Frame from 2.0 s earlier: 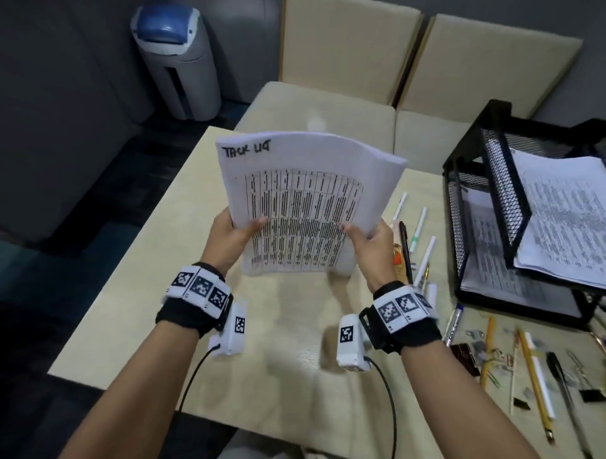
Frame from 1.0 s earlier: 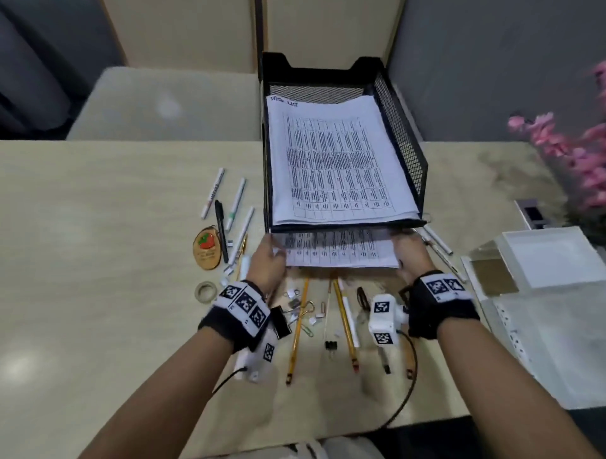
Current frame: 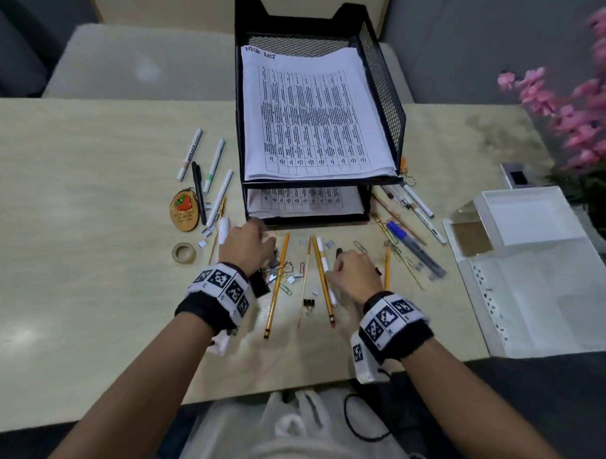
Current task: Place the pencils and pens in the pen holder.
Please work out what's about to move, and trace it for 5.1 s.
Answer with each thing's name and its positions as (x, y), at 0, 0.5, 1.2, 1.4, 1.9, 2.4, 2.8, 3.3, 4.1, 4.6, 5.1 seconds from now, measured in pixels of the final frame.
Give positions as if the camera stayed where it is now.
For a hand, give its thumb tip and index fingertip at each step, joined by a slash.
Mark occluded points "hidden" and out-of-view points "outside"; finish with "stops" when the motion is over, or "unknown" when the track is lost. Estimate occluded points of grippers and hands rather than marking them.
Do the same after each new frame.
plain white pen: (326, 270) (292, 265) (282, 268) (278, 231) (282, 272) (342, 232) hidden hidden (569, 258) stops
yellow pencil with eraser: (323, 280) (323, 280) (298, 270) (283, 260) (287, 278) (342, 248) (471, 229) (571, 248) (566, 252) stops
black capped pen: (339, 254) (339, 254) (339, 254) (343, 268) (298, 271) (395, 246) (485, 223) (585, 249) (592, 238) stops
yellow pencil: (387, 267) (387, 267) (387, 267) (387, 267) (387, 267) (395, 282) (572, 259) outside (577, 259) stops
grey marker with blue cap: (415, 248) (415, 248) (415, 248) (415, 248) (415, 248) (415, 248) (415, 248) (415, 248) (418, 247) (382, 239) (344, 232)
left hand: (272, 235)/(263, 228) (293, 243)/(297, 261) (296, 247)/(305, 257) (291, 233)/(294, 248) (292, 245)/(308, 256) (354, 245)/(358, 259) (503, 228)/(493, 255) (590, 264)/(569, 256) (416, 227)/(429, 235) (394, 211)/(400, 221) (369, 212)/(378, 211)
right hand: (332, 271)/(336, 277) (300, 277)/(296, 283) (306, 294)/(302, 301) (352, 284)/(349, 289) (303, 285)/(298, 290) (387, 302)/(394, 299) (528, 274)/(540, 274) (597, 274)/(588, 276) (455, 255)/(445, 253) (401, 252)/(395, 253) (427, 230)/(427, 227)

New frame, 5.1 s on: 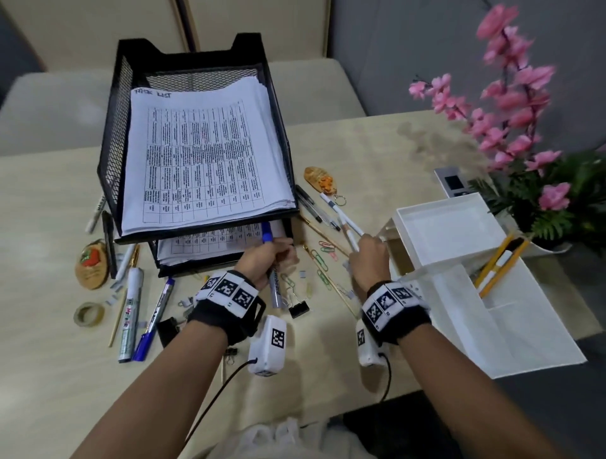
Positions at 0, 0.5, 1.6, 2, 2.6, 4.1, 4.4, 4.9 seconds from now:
grey marker with blue cap: (271, 265) (268, 264) (265, 266) (290, 267) (259, 269) (496, 233) (520, 218) (510, 262)
slim white pen: (350, 238) (278, 281) (275, 282) hidden hidden hidden hidden hidden
white pen with dark band: (342, 214) (342, 214) (335, 207) (307, 269) (280, 275) hidden hidden hidden
left hand: (286, 244)/(294, 242) (279, 232)/(289, 241) (281, 234)/(280, 238) (294, 230)/(306, 235) (272, 232)/(273, 240) (526, 208)/(531, 226) (563, 211)/(551, 228) (517, 249)/(514, 232)
right hand: (357, 252)/(358, 248) (332, 214)/(327, 214) (351, 222)/(353, 217) (308, 268)/(309, 272) (310, 207)/(313, 208) (507, 263)/(501, 257) (532, 276)/(535, 284) (515, 287)/(509, 285)

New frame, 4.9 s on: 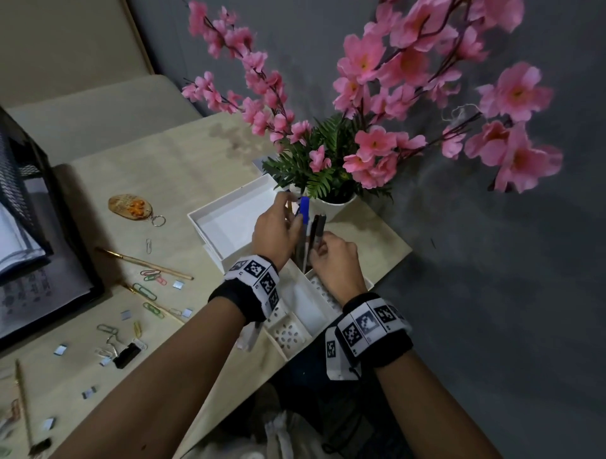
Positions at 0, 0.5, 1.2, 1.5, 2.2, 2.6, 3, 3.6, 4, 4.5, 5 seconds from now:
thin wooden paintbrush: (153, 303) (149, 304) (143, 305) (87, 314) (66, 362) outside outside outside outside (203, 265) (280, 236)
thin wooden paintbrush: (147, 264) (147, 264) (147, 264) (141, 265) (93, 316) outside outside outside outside (211, 254) (284, 231)
small wooden paintbrush: (22, 405) (22, 405) (22, 405) (22, 405) (22, 405) (22, 405) outside outside outside (202, 265) (277, 236)
long yellow pencil: outside outside outside outside outside outside outside outside (16, 389) (327, 199) (320, 208)
left hand: (300, 214)/(296, 200) (224, 230)/(240, 224) (93, 314)/(101, 317) (97, 304)/(96, 312) (64, 321)/(81, 325) outside outside outside outside (222, 249)/(223, 259) (305, 239)/(291, 241)
right hand: (313, 247)/(311, 246) (290, 236)/(285, 241) (172, 321)/(178, 318) (149, 309)/(151, 316) (128, 364)/(117, 371) outside/(21, 446) (1, 446)/(9, 448) outside (39, 428)/(41, 443) (294, 240)/(295, 232) (305, 259)/(297, 243)

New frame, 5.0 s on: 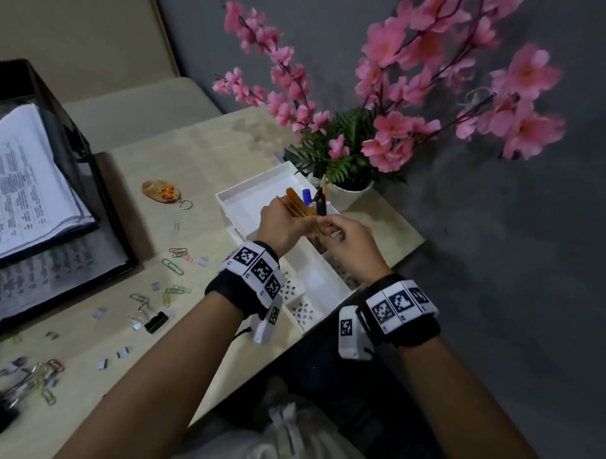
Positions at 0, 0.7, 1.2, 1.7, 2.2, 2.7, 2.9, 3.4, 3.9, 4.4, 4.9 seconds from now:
thin wooden paintbrush: (301, 213) (318, 210) (381, 239) (365, 262) stops
thin wooden paintbrush: (305, 210) (323, 210) (389, 238) (367, 262) stops
small wooden paintbrush: (298, 213) (316, 211) (375, 235) (365, 265) (360, 267) stops
long yellow pencil: (337, 190) (326, 201) stops
left hand: (324, 217)/(311, 219) (324, 201)/(320, 208) (358, 240)/(356, 232) (322, 248)/(333, 234) (6, 345)/(24, 344) outside outside outside outside outside outside
right hand: (323, 237)/(316, 223) (333, 221)/(328, 219) (365, 246)/(376, 241) (393, 249)/(403, 227) (53, 336)/(49, 335) outside outside outside outside outside outside

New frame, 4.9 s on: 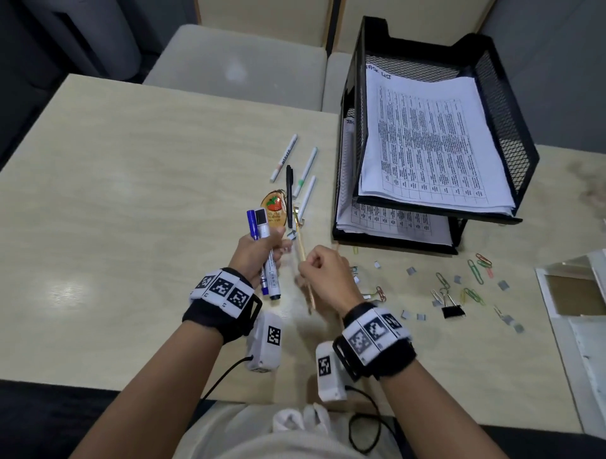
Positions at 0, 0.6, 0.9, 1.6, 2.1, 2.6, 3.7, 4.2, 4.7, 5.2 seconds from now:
blue and white marker: (258, 251) (238, 260) (249, 272) (558, 256) outside outside outside hidden hidden hidden
thick white marker: (269, 254) (251, 262) (261, 274) (559, 272) outside outside outside hidden hidden hidden
gold-tipped paintbrush: (304, 260) (274, 279) (288, 294) outside outside outside outside hidden hidden hidden
pale wooden stick: (336, 248) (333, 259) (332, 265) outside hidden hidden hidden hidden hidden hidden
left hand: (284, 228)/(284, 233) (262, 235)/(260, 244) (272, 250)/(273, 258) (598, 267)/(600, 273) outside outside outside outside (272, 240)/(275, 247) (233, 214)/(242, 220)
right hand: (302, 265)/(306, 270) (340, 261)/(342, 263) (338, 285)/(341, 289) outside outside outside outside outside (328, 242)/(315, 241) (302, 211)/(308, 216)

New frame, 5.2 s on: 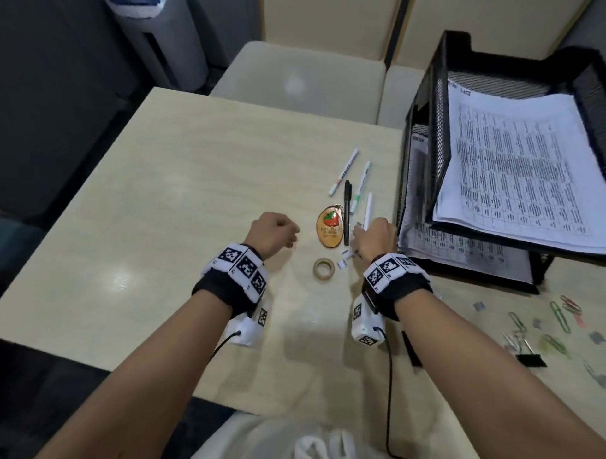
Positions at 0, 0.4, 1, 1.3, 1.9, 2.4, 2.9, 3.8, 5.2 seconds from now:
long white pen: (367, 211) (321, 223) (297, 218) (283, 191) (313, 173) (226, 183) (248, 162) outside outside
black marker pen: (347, 212) (347, 212) (328, 200) (292, 193) (319, 167) (230, 181) (253, 159) outside hidden
white pen with green band: (360, 186) (360, 186) (360, 186) (366, 176) (344, 191) (235, 178) (259, 152) outside hidden
white pen with black lettering: (343, 172) (343, 172) (343, 172) (343, 172) (343, 172) (291, 156) (299, 203) outside hidden
left hand: (292, 227)/(300, 234) (322, 202)/(328, 217) (309, 198)/(318, 203) (288, 168)/(295, 181) (323, 179)/(335, 171) (238, 185)/(240, 198) (263, 160)/(265, 174) outside outside
right hand: (359, 229)/(365, 234) (341, 236)/(335, 242) (333, 226)/(336, 233) (348, 196)/(345, 200) (356, 181)/(352, 174) (281, 176)/(276, 175) (312, 192)/(309, 189) outside outside

